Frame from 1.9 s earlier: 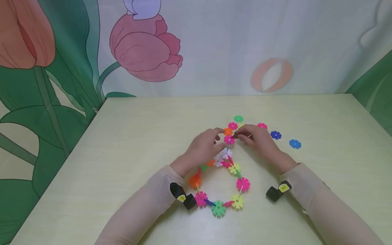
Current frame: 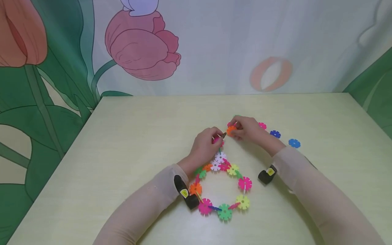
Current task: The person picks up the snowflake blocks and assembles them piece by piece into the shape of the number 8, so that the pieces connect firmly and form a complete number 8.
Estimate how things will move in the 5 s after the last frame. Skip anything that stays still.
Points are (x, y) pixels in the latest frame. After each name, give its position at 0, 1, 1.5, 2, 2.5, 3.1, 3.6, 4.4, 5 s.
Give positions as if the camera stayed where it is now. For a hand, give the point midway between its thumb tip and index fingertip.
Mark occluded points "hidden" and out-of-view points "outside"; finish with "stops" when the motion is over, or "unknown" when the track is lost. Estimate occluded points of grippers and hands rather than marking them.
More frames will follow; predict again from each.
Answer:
ring-shaped snowflake block assembly: (221, 186) (221, 187) (219, 184) (227, 185) (226, 193) stops
orange snowflake block: (231, 131) (230, 135) (229, 129) (229, 129) (222, 136) stops
brown snowflake block: (238, 134) (238, 134) (238, 134) (238, 134) (238, 134) (238, 134) (238, 134) (231, 137) (230, 137)
right hand: (227, 130) (226, 132) (227, 127) (229, 127) (223, 133) (236, 130) (235, 134) (230, 138) (229, 138)

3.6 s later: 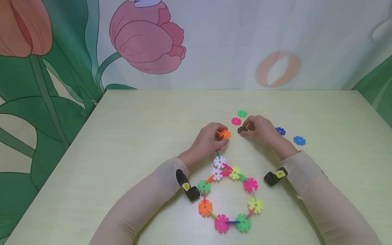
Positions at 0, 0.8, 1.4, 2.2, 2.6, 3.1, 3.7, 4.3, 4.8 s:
orange snowflake block: (225, 135) (225, 134) (226, 134) (225, 135) (222, 134) (219, 134) stops
brown snowflake block: (242, 130) (235, 133) (234, 133) (232, 134) (229, 132) stops
right hand: (239, 130) (234, 134) (233, 134) (230, 134) (230, 132) (237, 125) (252, 121) stops

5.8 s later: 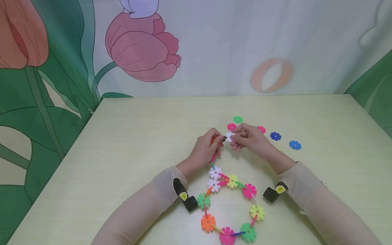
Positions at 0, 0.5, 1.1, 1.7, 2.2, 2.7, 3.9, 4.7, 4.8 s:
dark blue snowflake block: (276, 136) (276, 136) (276, 136) (276, 136) (275, 135) (271, 134) (234, 144) (232, 142) (231, 140)
right hand: (229, 135) (227, 135) (241, 129) (264, 129) (268, 135) (265, 133) (234, 145) (231, 142) (231, 141)

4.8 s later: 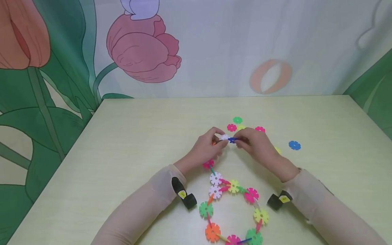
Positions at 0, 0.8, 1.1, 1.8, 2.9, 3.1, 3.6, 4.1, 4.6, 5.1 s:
orange snowflake block: (214, 147) (210, 162) (210, 161) hidden hidden hidden hidden hidden hidden hidden
white snowflake block: (224, 137) (218, 143) (216, 141) (215, 142) (215, 141) (215, 141) (215, 141) (216, 141) (216, 140) (214, 143)
dark blue snowflake block: (232, 140) (229, 144) (227, 141) (226, 142) (226, 141) (226, 141) (226, 140) (226, 141) (226, 141) (218, 142)
pink snowflake block: (260, 129) (260, 129) (260, 129) (260, 129) (256, 130) (248, 132) (236, 139) (234, 140) (231, 141) (225, 140)
right hand: (231, 141) (231, 143) (244, 138) (258, 130) (252, 130) (245, 133) (234, 137) (230, 138) (227, 137) (228, 134)

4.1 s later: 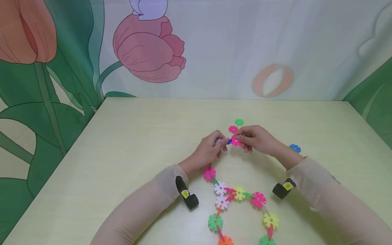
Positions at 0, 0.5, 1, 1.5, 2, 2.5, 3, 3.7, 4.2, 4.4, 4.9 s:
ring-shaped snowflake block assembly: (235, 205) (237, 206) (236, 203) (237, 202) (236, 202) (237, 202) (237, 203) (237, 202) (237, 202) (238, 200) (242, 195)
dark blue snowflake block: (228, 142) (229, 142) (220, 143) (219, 142) (220, 143) (220, 143) (220, 144) (221, 143) (220, 142) (218, 140) (215, 140)
pink snowflake block: (236, 141) (233, 142) (228, 141) (227, 141) (228, 141) (228, 142) (228, 143) (229, 143) (227, 141) (225, 139) (222, 139)
yellow snowflake block: (275, 154) (275, 154) (275, 154) (275, 154) (275, 154) (275, 153) (268, 145) (240, 145) (234, 143) (232, 141) (229, 140)
right hand: (232, 139) (230, 138) (230, 135) (251, 141) (267, 149) (269, 151) (263, 145) (239, 147) (233, 146) (232, 144) (229, 142)

